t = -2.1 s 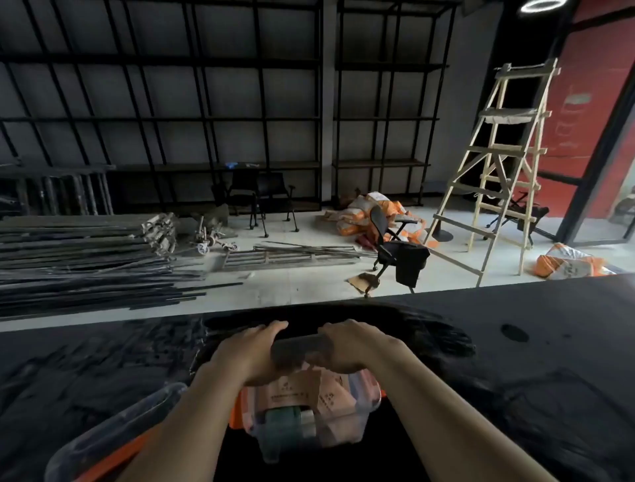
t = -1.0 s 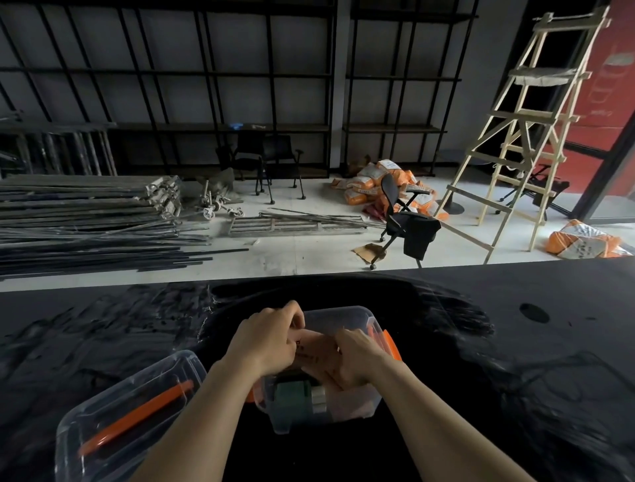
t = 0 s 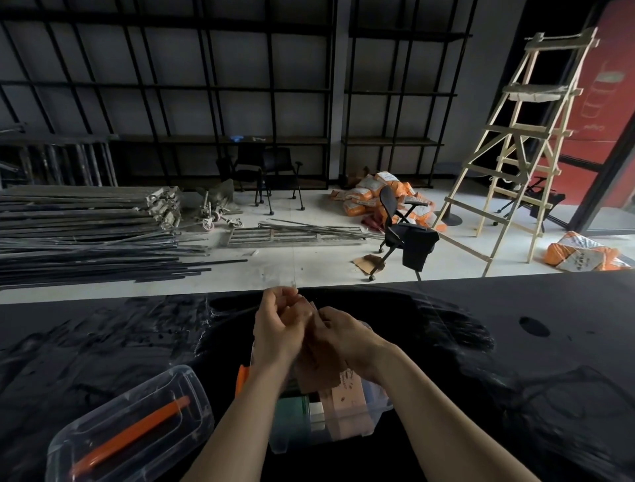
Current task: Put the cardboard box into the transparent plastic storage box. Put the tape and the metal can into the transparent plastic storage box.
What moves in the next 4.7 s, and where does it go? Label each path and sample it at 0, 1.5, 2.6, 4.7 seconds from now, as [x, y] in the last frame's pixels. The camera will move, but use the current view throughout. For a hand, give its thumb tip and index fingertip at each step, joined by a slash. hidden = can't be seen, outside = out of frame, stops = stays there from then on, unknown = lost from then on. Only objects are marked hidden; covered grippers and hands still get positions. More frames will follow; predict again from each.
flat brown printed cardboard packs: [317, 356] [366, 330] [366, 309] [344, 382]
left hand: [311, 310]/[297, 293] [342, 391]/[335, 366] [338, 360]/[338, 344] [342, 350]/[325, 346]
right hand: [312, 330]/[310, 332] [362, 313]/[366, 302] [364, 287]/[364, 289] [357, 344]/[343, 332]

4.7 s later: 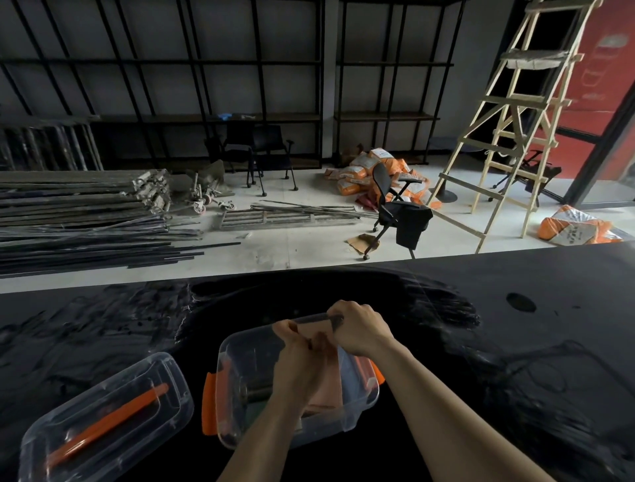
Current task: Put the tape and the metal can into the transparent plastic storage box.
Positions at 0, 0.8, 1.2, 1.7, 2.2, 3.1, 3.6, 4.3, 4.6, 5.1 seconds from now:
flat brown printed cardboard packs: [321, 366] [337, 386] [331, 386] [334, 391] [334, 392] [318, 401] stops
green jar with white cap: [258, 412] [258, 412] [258, 412] [258, 412] [258, 412] [270, 421] [265, 421] [250, 415] stops
small metal can: [258, 391] [258, 391] [258, 391] [258, 391] [258, 391] hidden hidden [268, 376] [276, 379] [270, 369]
left hand: [320, 333]/[303, 330] [338, 371]/[322, 384] [331, 414]/[326, 402] [324, 405]/[333, 384] [327, 384]/[332, 376] [284, 410]/[299, 402] [284, 416]/[285, 397] [243, 358]/[261, 352] [259, 371]/[269, 355] [265, 373]/[265, 355]
right hand: [337, 327]/[324, 314] [344, 333]/[337, 328] [344, 335]/[336, 325] [345, 334]/[337, 324] [343, 333]/[336, 323] [295, 337]/[290, 342] [302, 361]/[293, 358] [299, 367]/[287, 363] [300, 368]/[286, 377] [296, 354]/[288, 359]

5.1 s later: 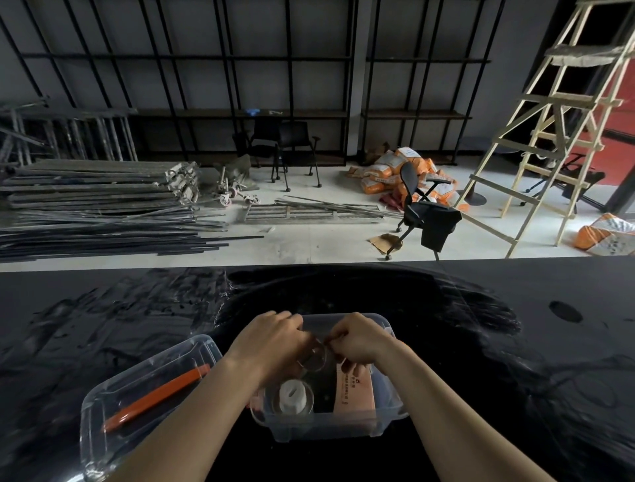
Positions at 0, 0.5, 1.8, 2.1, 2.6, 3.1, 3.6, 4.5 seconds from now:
flat brown printed cardboard packs: [354, 393] [354, 393] [352, 383] [350, 380] [357, 378] [356, 371] [362, 378] [356, 384]
small metal can: [312, 358] [309, 368] [292, 359] stops
left hand: [309, 361]/[307, 344] [304, 366]/[304, 365] [349, 387]/[354, 386] [347, 382]/[358, 383] [354, 395]/[354, 390] [349, 390]/[359, 390] [374, 355]/[367, 355] [364, 358]/[367, 348]
right hand: [336, 346]/[327, 350] [330, 361]/[313, 365] [368, 316]/[359, 303] [372, 332]/[361, 307] [371, 338]/[362, 304] [371, 328]/[364, 308] [378, 332]/[365, 306] [370, 310]/[363, 306]

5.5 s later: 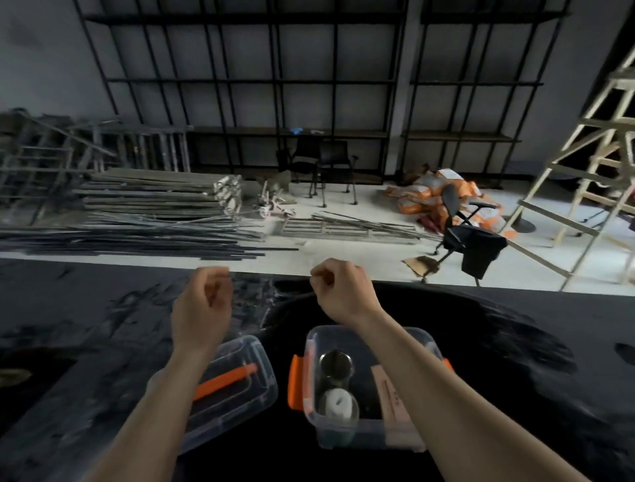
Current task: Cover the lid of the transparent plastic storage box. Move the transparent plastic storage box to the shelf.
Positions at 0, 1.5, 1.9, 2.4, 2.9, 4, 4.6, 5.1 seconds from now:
clear plastic storage box with orange latches: [367, 390] [367, 390] [367, 390] [368, 398] [368, 390] [371, 358] [486, 358] outside
clear plastic lid with orange handle: [218, 388] [352, 313] [372, 364] [372, 370] [372, 361] [377, 330] [505, 325] outside
flat brown printed cardboard packs: [393, 403] [393, 403] [393, 403] [393, 403] [393, 403] [399, 366] [516, 385] outside
green jar with white cap: [338, 410] [338, 410] [338, 410] [338, 410] [338, 410] [342, 375] [450, 362] outside
small metal can: [335, 368] [335, 368] [335, 368] [335, 368] [335, 368] [342, 338] [581, 475] outside
left hand: [228, 278]/[228, 272] [292, 296]/[289, 304] [317, 342]/[306, 350] [324, 357]/[299, 364] [320, 333]/[299, 332] [343, 318]/[323, 299] [467, 305]/[434, 282] outside
right hand: [314, 278]/[310, 274] [406, 297]/[420, 311] [430, 345]/[441, 358] [426, 361]/[444, 363] [432, 346]/[447, 331] [417, 311]/[430, 316] [571, 328]/[584, 341] unknown

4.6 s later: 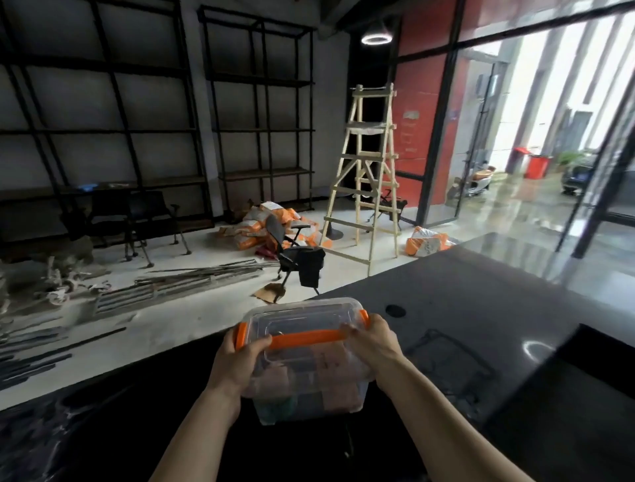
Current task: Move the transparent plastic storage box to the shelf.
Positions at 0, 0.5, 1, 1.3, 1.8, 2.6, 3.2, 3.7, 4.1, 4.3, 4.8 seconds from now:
clear plastic storage box with orange latches: [306, 370] outside outside hidden outside outside outside outside outside outside outside
clear plastic lid with orange handle: [305, 338] [628, 457] outside hidden hidden outside outside outside outside outside outside
flat brown printed cardboard packs: [336, 378] outside outside hidden hidden outside outside outside outside outside outside
green jar with white cap: [275, 392] outside outside outside outside outside outside outside outside outside outside
small metal can: [371, 434] [573, 438] outside hidden outside outside outside outside outside outside outside
left hand: [274, 334]/[249, 322] [573, 421]/[530, 375] outside unknown
right hand: [341, 321]/[356, 324] outside unknown

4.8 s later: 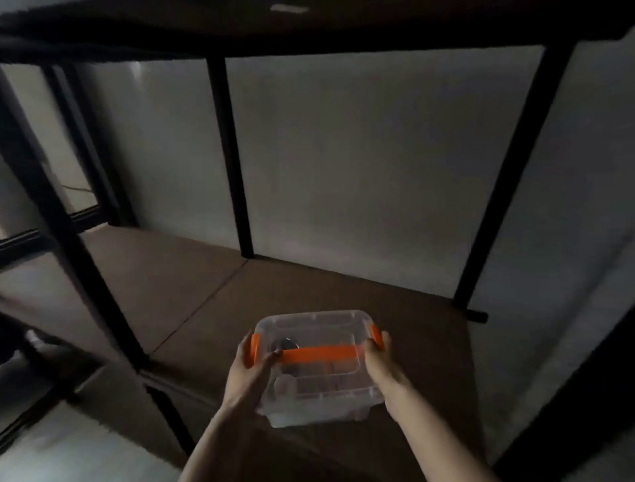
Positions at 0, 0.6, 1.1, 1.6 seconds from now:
clear plastic storage box with orange latches: [317, 375] [380, 396] [379, 409] [382, 410]
clear plastic lid with orange handle: [316, 354] [382, 382] [381, 397] [383, 398]
flat brown printed cardboard packs: [342, 380] [403, 411] [403, 420] [404, 421]
green jar with white cap: [285, 391] [349, 400] [350, 412] [352, 413]
small metal can: [286, 351] [358, 367] [358, 381] [361, 382]
left hand: [283, 345]/[258, 328] [355, 367]/[363, 373] [351, 397]/[338, 368] [349, 399]/[337, 367]
right hand: [369, 339]/[384, 328] [438, 384]/[452, 384] [431, 405]/[438, 406] [433, 405]/[442, 405]

